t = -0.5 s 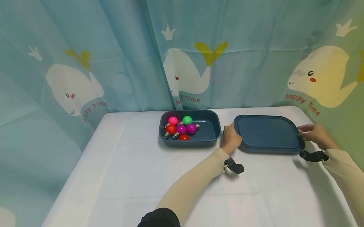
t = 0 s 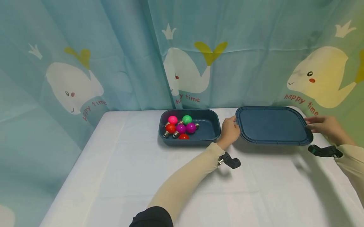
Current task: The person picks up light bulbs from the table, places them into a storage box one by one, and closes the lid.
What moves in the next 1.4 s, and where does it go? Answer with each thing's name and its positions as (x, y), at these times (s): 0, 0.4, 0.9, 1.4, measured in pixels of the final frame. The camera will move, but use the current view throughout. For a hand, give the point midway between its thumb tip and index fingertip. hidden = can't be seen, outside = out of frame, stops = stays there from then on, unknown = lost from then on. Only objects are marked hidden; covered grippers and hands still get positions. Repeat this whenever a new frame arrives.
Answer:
dark blue storage box lid: (274, 125) (268, 118) (251, 108) (228, 97)
left hand: (237, 120) (229, 111) (213, 104) (185, 95)
right hand: (303, 125) (299, 115) (284, 103) (265, 92)

